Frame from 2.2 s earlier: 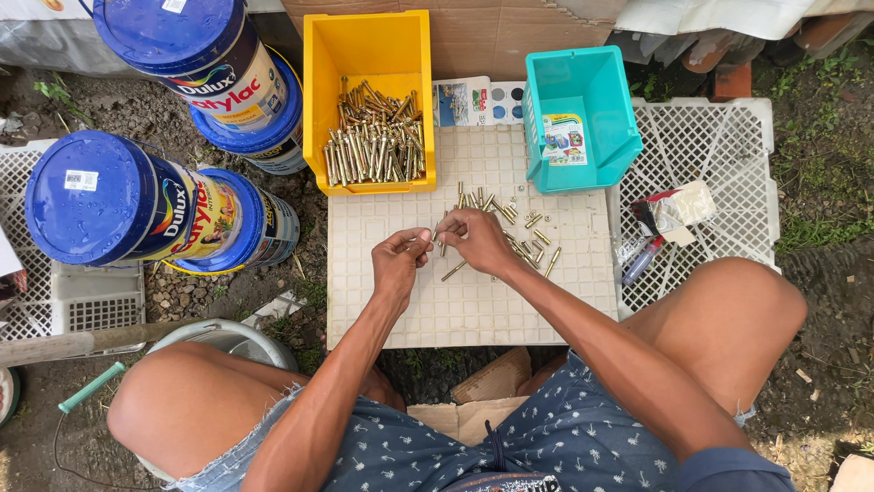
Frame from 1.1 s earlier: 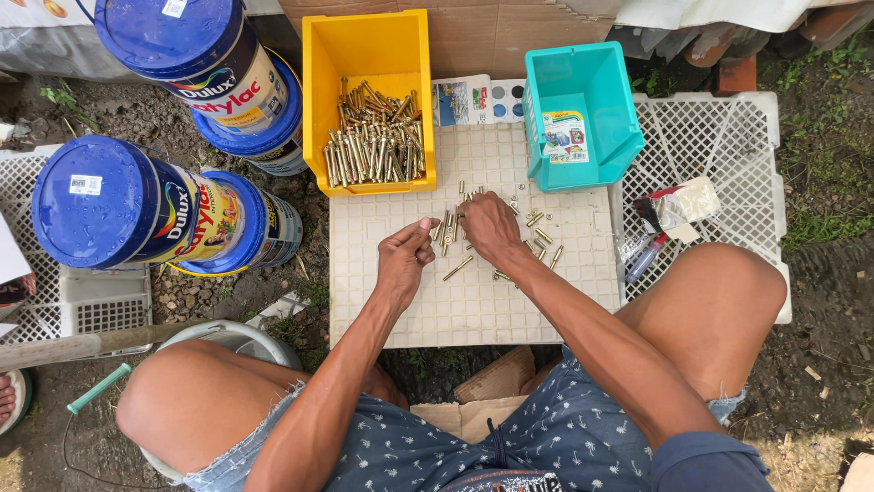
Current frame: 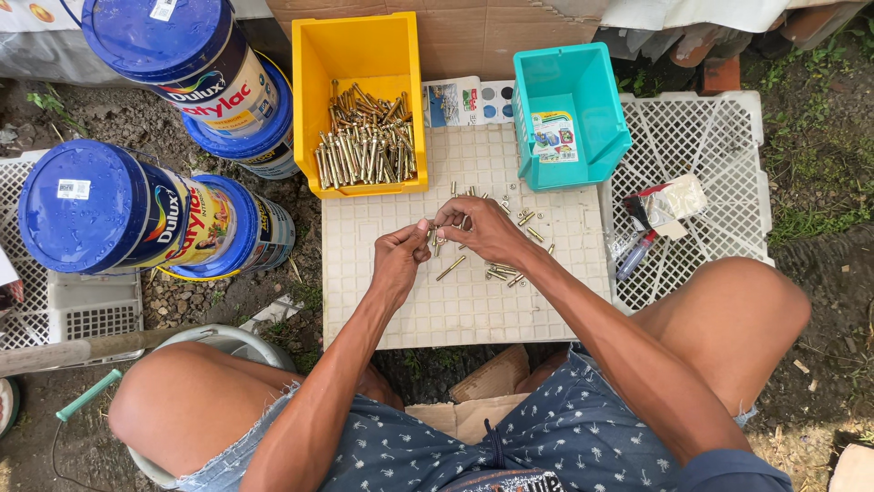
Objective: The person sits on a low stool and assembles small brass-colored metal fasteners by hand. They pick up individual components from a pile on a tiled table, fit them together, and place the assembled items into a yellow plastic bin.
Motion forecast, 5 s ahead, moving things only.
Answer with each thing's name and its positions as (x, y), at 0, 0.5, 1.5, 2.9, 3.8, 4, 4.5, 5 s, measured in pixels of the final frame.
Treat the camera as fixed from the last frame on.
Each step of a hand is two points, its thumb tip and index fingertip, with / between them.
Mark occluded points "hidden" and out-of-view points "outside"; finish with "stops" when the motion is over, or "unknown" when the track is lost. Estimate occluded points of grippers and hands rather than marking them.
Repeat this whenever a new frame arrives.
brass anchor bolt: (422, 230) (424, 233) (469, 234) (460, 240) (467, 238) stops
small metal nut: (433, 224) (436, 227) (486, 234) (476, 240) stops
left hand: (426, 221)/(436, 228) (427, 225)/(434, 229) (453, 227)/(467, 228) (446, 227)/(444, 255) (456, 232)/(456, 246) (459, 240)/(454, 252) (456, 241)/(455, 254) (458, 246)/(449, 249)
right hand: (440, 235)/(438, 225) (440, 232)/(438, 224) (492, 225)/(495, 243) (472, 245)/(479, 235) (481, 227)/(492, 252) (480, 228)/(494, 248) (483, 233)/(492, 248) (487, 226)/(500, 256)

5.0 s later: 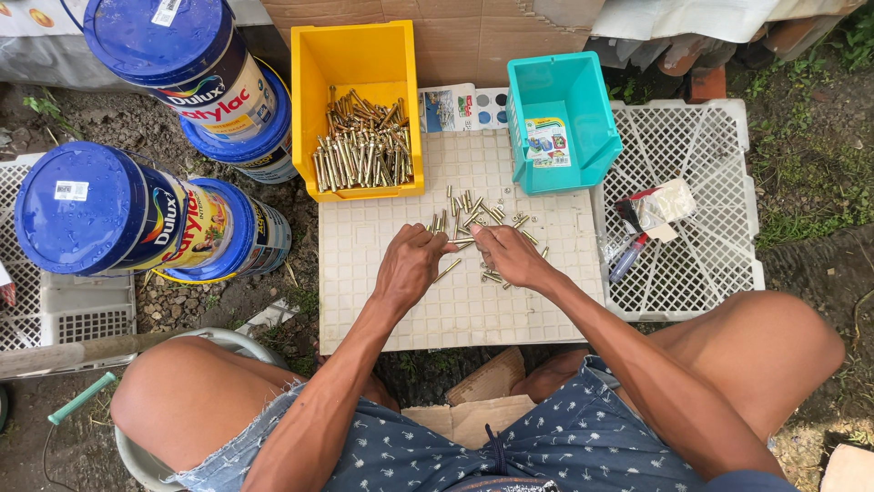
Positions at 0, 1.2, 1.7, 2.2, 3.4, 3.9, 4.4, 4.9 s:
brass anchor bolt: (462, 241) (470, 244) (431, 208) (370, 173) (399, 159) (396, 155) (393, 156) hidden
small metal nut: (475, 241) (487, 243) (438, 197) hidden hidden hidden hidden hidden
left hand: (452, 246)/(443, 249) (460, 246)/(450, 245) (424, 221)/(428, 230) (370, 184)/(378, 184) (402, 176)/(407, 164) (398, 169)/(405, 164) (399, 167)/(403, 162) (444, 259)/(428, 251)
right hand: (480, 226)/(493, 255) (473, 234)/(500, 251) (481, 226)/(494, 261) (491, 272)/(507, 287) (493, 277)/(507, 286) (497, 280)/(507, 285) (496, 281)/(507, 285) (492, 274)/(501, 278)

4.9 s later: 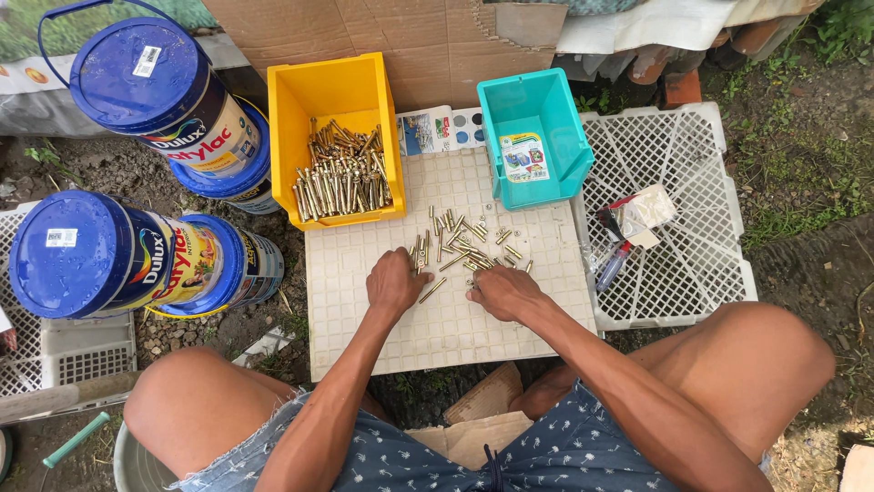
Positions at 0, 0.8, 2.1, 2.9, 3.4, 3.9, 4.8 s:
brass anchor bolt: (432, 290) (446, 274) (440, 272) (437, 279) (450, 276) (453, 274) (452, 266)
short brass sleeve: hidden hidden hidden (491, 263) (475, 255) (464, 258) (459, 261)
left hand: (427, 280)/(411, 272) (445, 281)/(447, 276) (439, 277)/(440, 270) (423, 288)/(430, 282) (446, 288)/(449, 281) (451, 274)/(459, 258) (456, 265)/(454, 262)
right hand: (474, 292)/(484, 295) (462, 277)/(463, 274) (493, 260)/(488, 259) (493, 277)/(494, 266) (474, 264)/(477, 253) (464, 269)/(465, 260) (461, 275)/(452, 262)

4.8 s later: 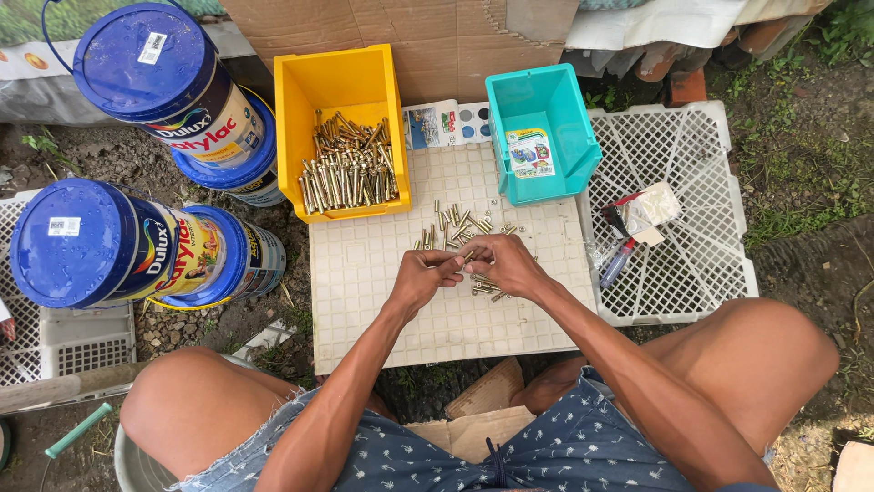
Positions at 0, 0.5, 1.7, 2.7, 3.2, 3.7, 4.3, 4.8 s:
short brass sleeve: (467, 256) (466, 251) (454, 257) stops
right hand: (469, 270)/(460, 256) (472, 255)/(463, 241) (514, 247)/(507, 246) (498, 264)/(496, 258) (492, 264)/(491, 258) (490, 265)/(494, 256) (465, 264)/(472, 258) (461, 270)/(462, 264)

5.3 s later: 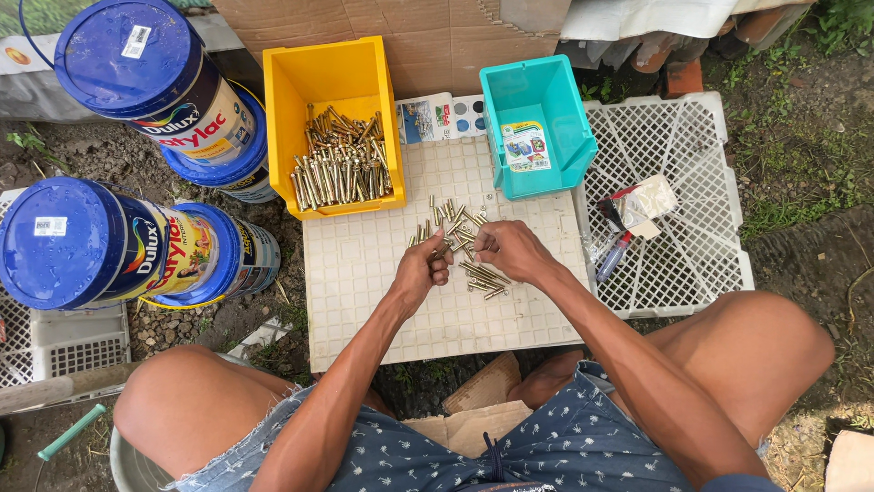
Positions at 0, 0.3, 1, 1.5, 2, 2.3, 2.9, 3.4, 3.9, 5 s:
brass anchor bolt: (444, 243) (443, 244) (450, 253) (455, 254) (456, 253) (456, 254) (456, 255) (449, 250) (430, 254) (428, 269)
short brass sleeve: (444, 243) (443, 244) (450, 253) (455, 254) (456, 253) (456, 254) (452, 252) (449, 250) (430, 254) (428, 269)
small metal nut: hidden (500, 252) (478, 244) (463, 250) (463, 251) (462, 251) (463, 251) (461, 247) (447, 248) (448, 263)
left hand: (443, 231)/(452, 258) (447, 233)/(454, 262) (450, 242)/(456, 264) (453, 246)/(457, 267) (454, 246)/(456, 268) (453, 246)/(454, 269) (458, 249)/(457, 272) (442, 244)/(449, 265) (412, 261)/(418, 275) (411, 263)/(403, 291)
right hand: (481, 257)/(480, 252) (504, 257)/(504, 255) (477, 252)/(481, 244) (464, 258)/(465, 249) (464, 259)/(466, 251) (464, 259)/(467, 254) (463, 247)/(473, 272) (461, 243)/(475, 252) (434, 261)/(444, 247) (442, 271)/(454, 276)

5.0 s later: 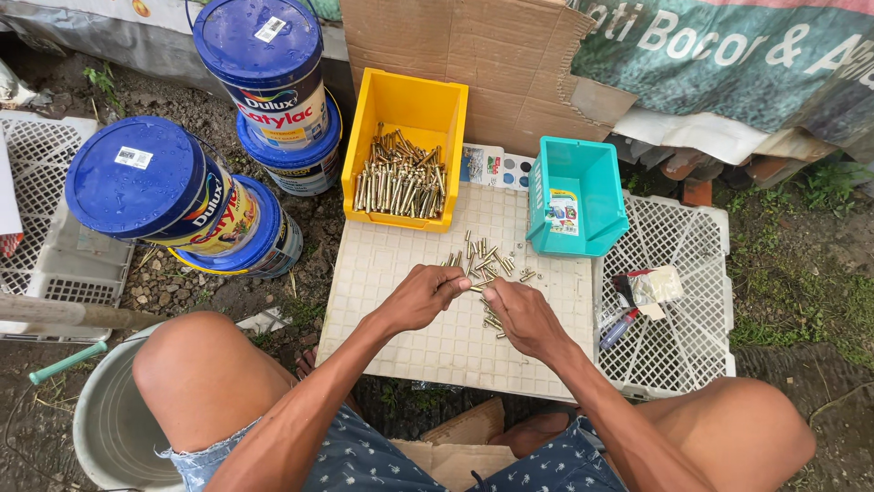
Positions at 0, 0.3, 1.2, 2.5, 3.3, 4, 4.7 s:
brass anchor bolt: (477, 288) (482, 288) (482, 296) (485, 299) (494, 296) (489, 298) (433, 211)
short brass sleeve: (477, 288) (482, 288) (482, 296) (485, 299) (494, 296) (489, 298) hidden
left hand: (464, 278)/(452, 301) (464, 279)/(450, 301) (469, 288)/(456, 310) (480, 301)/(467, 313) (489, 296)/(483, 294) (483, 296)/(476, 298) (438, 213)/(437, 216)
right hand: (487, 294)/(493, 303) (489, 298)/(495, 288) (504, 285)/(496, 308) (503, 287)/(509, 318) (508, 284)/(524, 311) (499, 283)/(510, 312) (497, 295)/(489, 321)

